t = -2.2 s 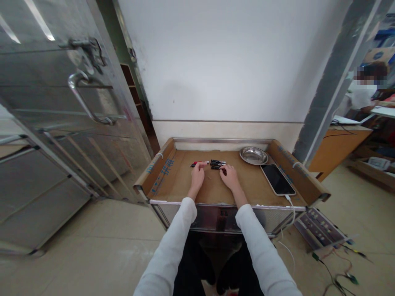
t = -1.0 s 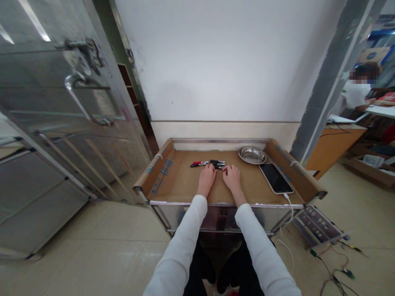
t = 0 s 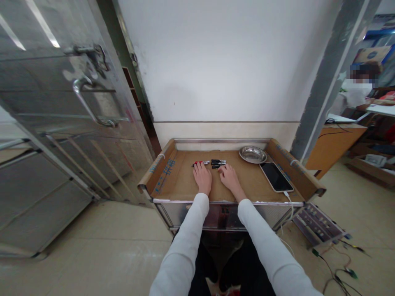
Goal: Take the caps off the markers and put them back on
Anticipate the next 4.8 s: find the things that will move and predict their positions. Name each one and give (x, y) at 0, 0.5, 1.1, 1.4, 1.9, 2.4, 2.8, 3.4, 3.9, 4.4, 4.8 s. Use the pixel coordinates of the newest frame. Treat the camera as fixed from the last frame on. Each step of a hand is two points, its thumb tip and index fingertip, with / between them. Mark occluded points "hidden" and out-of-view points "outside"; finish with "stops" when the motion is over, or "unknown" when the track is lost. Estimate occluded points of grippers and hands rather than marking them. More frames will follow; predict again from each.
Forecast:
black-capped marker: (199, 165) (201, 166) (218, 166) (217, 165) (214, 166) (219, 169) stops
left hand: (205, 170)/(204, 163) (204, 170)/(201, 164) (220, 168)/(221, 164) (218, 167)/(213, 157) (207, 163)/(209, 160) (216, 170)/(218, 169) (214, 171)/(217, 169) (216, 171)/(218, 170) (216, 171)/(216, 171) (211, 168)/(210, 167) (205, 169)/(203, 160)

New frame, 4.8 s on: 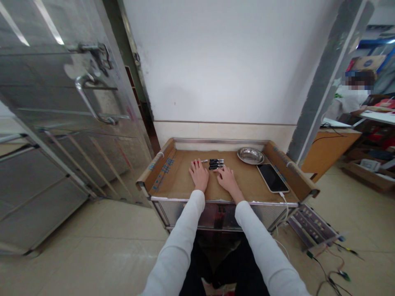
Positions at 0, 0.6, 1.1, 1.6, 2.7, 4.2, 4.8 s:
red-capped marker: (201, 162) (201, 165) (216, 168) (212, 166) (216, 171) stops
left hand: (204, 169)/(201, 160) (199, 168)/(200, 167) (216, 168)/(216, 163) (205, 164)/(205, 161) (211, 171)/(212, 170) (203, 168)/(206, 169) (201, 169)/(203, 166)
right hand: (220, 175)/(215, 172) (225, 171)/(222, 169) (221, 172)/(218, 170) (220, 171)/(217, 170) (218, 173)/(215, 171) (230, 172)/(228, 167) (230, 172)/(227, 167)

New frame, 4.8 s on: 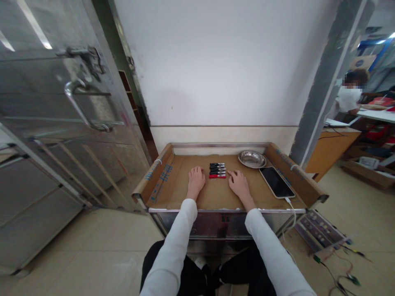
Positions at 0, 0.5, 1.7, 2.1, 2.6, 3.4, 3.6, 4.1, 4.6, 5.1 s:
left hand: (202, 175)/(203, 171) (201, 175)/(203, 171) (211, 181)/(213, 179) (212, 178)/(212, 179) (213, 166)/(213, 167) (217, 169)/(217, 169) (217, 169)/(217, 169) (218, 172)/(219, 172) (221, 179)/(221, 177) (217, 173)/(218, 170)
right hand: (232, 177)/(228, 171) (231, 177)/(229, 172) (227, 179)/(223, 179) (226, 179)/(225, 178) (228, 171)/(228, 171) (225, 170)/(223, 169) (225, 170)/(223, 169) (222, 173)/(220, 172) (230, 169)/(228, 169) (223, 175)/(217, 167)

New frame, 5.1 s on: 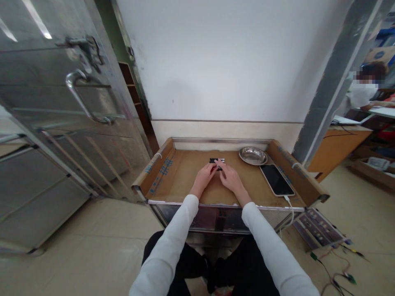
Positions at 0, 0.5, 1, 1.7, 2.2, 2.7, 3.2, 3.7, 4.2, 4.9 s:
red-capped marker: (216, 167) (199, 163) stops
black-capped marker: (218, 168) (218, 168) (218, 168) (218, 169) (218, 169) (219, 168) (218, 169) (211, 164) (199, 167) (198, 167)
left hand: (216, 169)/(218, 166) (204, 164)/(204, 164) (213, 171)/(215, 170) (216, 173)/(216, 173) (217, 173)/(218, 171) (215, 170)/(219, 167) (217, 172)/(218, 171) (211, 167)/(211, 166) (200, 168)/(201, 167) (210, 179)/(212, 179)
right hand: (222, 171)/(217, 163) (225, 172)/(220, 170) (224, 172)/(223, 172) (221, 173)/(221, 173) (220, 173)/(219, 173) (224, 170)/(221, 170) (228, 169)/(225, 168) (221, 173)/(218, 159) (223, 173)/(220, 167) (224, 173)/(220, 170)

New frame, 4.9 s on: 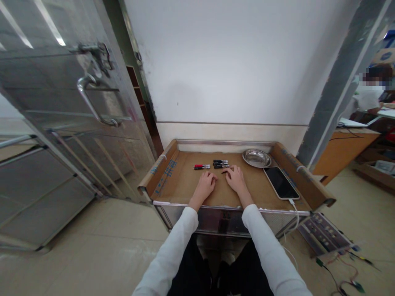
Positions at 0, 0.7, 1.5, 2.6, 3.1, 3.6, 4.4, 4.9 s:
left hand: (214, 180)/(216, 180) (222, 172)/(223, 174) (224, 172)/(227, 169) (222, 170)/(224, 168) (219, 170)/(224, 168) (221, 170)/(226, 169) (224, 169)/(226, 166) (221, 171)/(224, 164)

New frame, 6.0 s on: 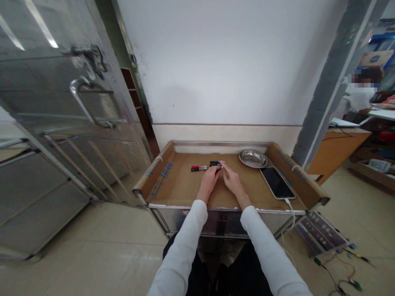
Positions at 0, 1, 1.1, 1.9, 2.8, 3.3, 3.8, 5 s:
black-capped marker: (219, 169) (199, 170) stops
black-capped marker: (217, 164) (217, 164) (217, 164) (217, 164) (218, 165) (221, 168) (221, 172) (208, 167)
left hand: (220, 171)/(222, 169) (201, 172)/(201, 170) (201, 172)/(201, 170) (216, 176)/(216, 175) (218, 171)/(219, 171) (219, 171)/(221, 169) (222, 173)/(221, 171) (213, 169)/(212, 168)
right hand: (224, 173)/(220, 162) (224, 174)/(223, 168) (225, 174)/(222, 167) (224, 174)/(222, 172) (227, 172)/(225, 172) (225, 172)/(223, 173) (231, 170)/(226, 169) (222, 176)/(220, 161)

